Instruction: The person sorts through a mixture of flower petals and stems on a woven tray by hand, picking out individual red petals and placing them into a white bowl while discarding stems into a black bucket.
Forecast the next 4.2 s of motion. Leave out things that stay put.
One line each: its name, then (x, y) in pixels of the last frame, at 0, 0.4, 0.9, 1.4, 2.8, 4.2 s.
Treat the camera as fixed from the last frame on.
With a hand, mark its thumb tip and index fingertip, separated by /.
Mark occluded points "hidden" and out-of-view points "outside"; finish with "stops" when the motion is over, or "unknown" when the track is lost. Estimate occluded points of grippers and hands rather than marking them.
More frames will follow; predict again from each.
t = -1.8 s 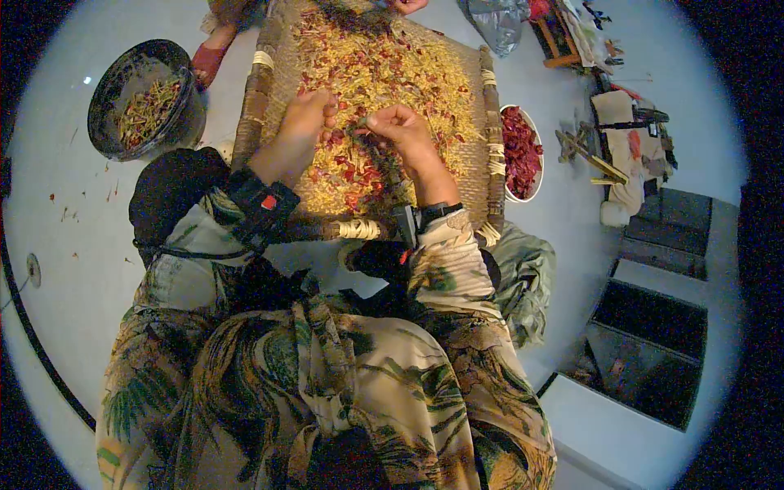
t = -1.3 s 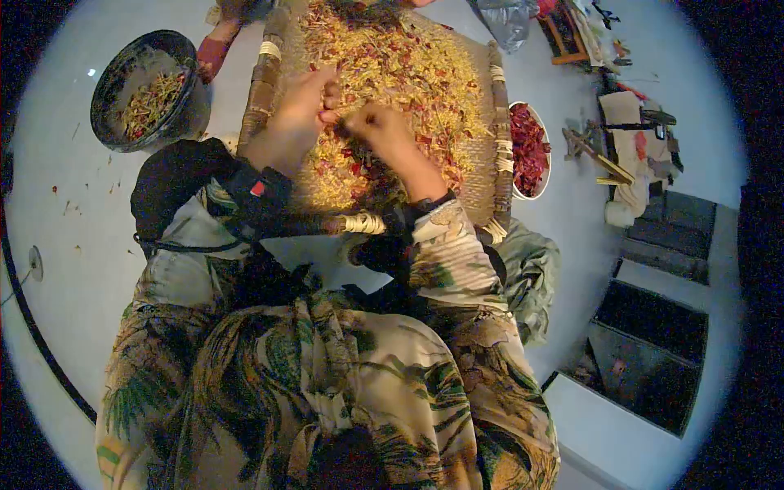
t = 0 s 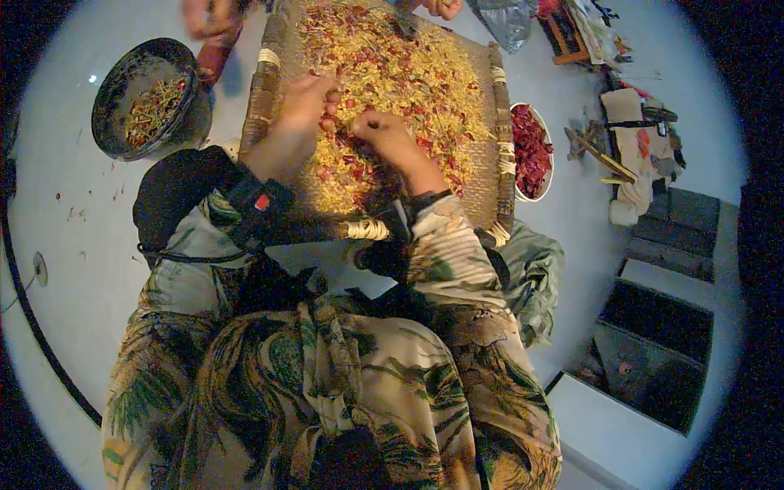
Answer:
left hand: (333, 76)/(338, 83) (379, 104)/(378, 121) (381, 111)/(375, 116) (368, 103)/(363, 106) (226, 10)/(244, 8) (327, 52)/(337, 55)
right hand: (354, 127)/(356, 130) (392, 112)/(383, 120) (389, 125)/(381, 127) (374, 129)/(372, 137) (374, 141)/(375, 134) (384, 84)/(379, 90)

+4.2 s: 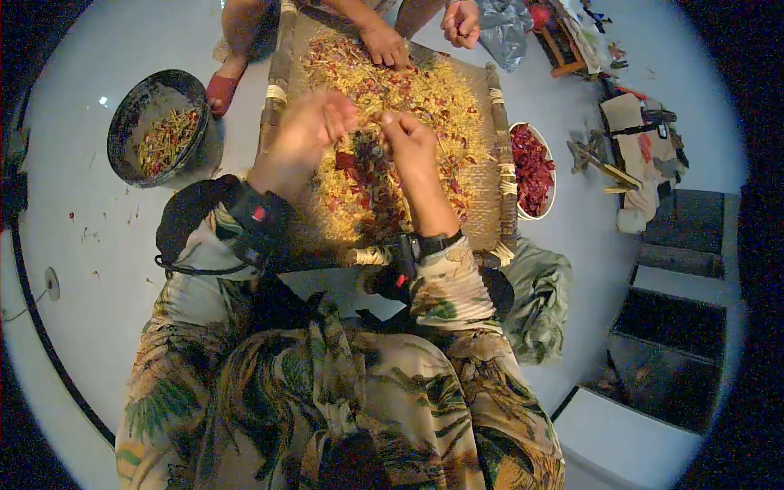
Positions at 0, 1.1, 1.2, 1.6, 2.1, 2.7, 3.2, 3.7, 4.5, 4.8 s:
long dried red chili: (345, 160) (360, 159) (369, 163) (384, 174) (389, 168) (388, 178) (391, 175) (499, 161) hidden hidden
broad dried red chili skin: hidden hidden hidden hidden hidden hidden hidden (356, 125) (336, 120) (335, 127)
left hand: (329, 90)/(339, 92) (330, 91)/(333, 90) (349, 104)/(349, 100) (384, 147)/(372, 148) (389, 136)/(378, 135) (378, 123)/(373, 137) (341, 87)/(346, 98) (330, 91)/(337, 92) (302, 70)/(305, 64) (294, 69)/(300, 69)
right hand: (384, 118)/(380, 124) (359, 158)/(359, 163) (372, 154)/(368, 164) (384, 160)/(377, 161) (394, 155)/(381, 165) (391, 166)/(383, 171) (393, 168)/(389, 159) (512, 158)/(500, 155) (348, 127)/(344, 116) (344, 134)/(346, 124)

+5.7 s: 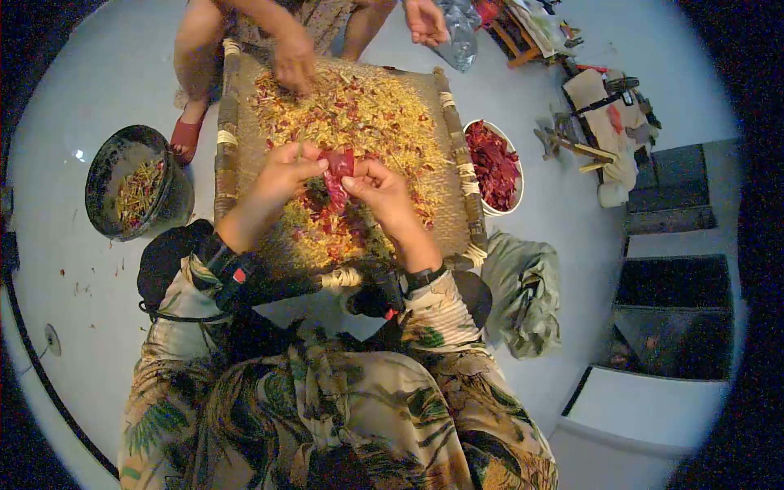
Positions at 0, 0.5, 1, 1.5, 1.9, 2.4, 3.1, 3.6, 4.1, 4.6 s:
broad dried red chili skin: (337, 171) (500, 156) hidden hidden hidden hidden hidden hidden hidden hidden
red chili piece with stem: hidden hidden hidden (410, 179) (406, 177) (361, 189) (355, 192) (350, 195) (347, 205) hidden
left hand: (325, 160)/(323, 161) (322, 161)/(320, 161) (331, 167)/(329, 171) (332, 176)/(328, 178) (340, 177)/(338, 183) (369, 196)/(367, 193) (352, 176)/(350, 180) (347, 173)/(343, 175) (339, 182)/(339, 182) (142, 132)/(145, 133)
right hand: (346, 182)/(346, 179) (499, 159)/(493, 159) (412, 185)/(427, 183) (420, 172)/(427, 176) (409, 164)/(416, 171) (362, 186)/(366, 191) (373, 174)/(367, 181) (352, 195)/(351, 203) (355, 210)/(356, 213) (424, 199)/(419, 201)

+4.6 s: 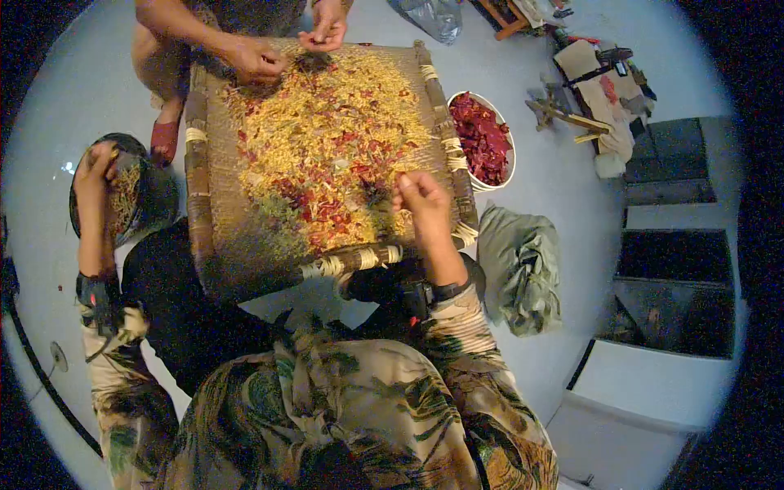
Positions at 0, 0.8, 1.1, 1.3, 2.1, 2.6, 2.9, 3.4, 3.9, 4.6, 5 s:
left hand: (106, 145)/(111, 145) (172, 147)/(176, 130) (279, 151)/(282, 142) (268, 155)/(272, 146) (285, 160)/(284, 154) (305, 180)/(307, 177) (313, 183)/(314, 180) (318, 186)/(320, 185) (324, 188)/(325, 192) (344, 213)/(346, 193) (353, 214)/(360, 213)
right hand: (402, 179)/(398, 182) (506, 145)/(510, 139) (481, 145)/(485, 129) (482, 149)/(489, 137) (487, 150)/(491, 142) (376, 161)/(386, 153) (369, 169)/(371, 156) (381, 175)/(385, 174) (370, 173)/(378, 172) (440, 187)/(440, 174) (359, 212)/(363, 222)

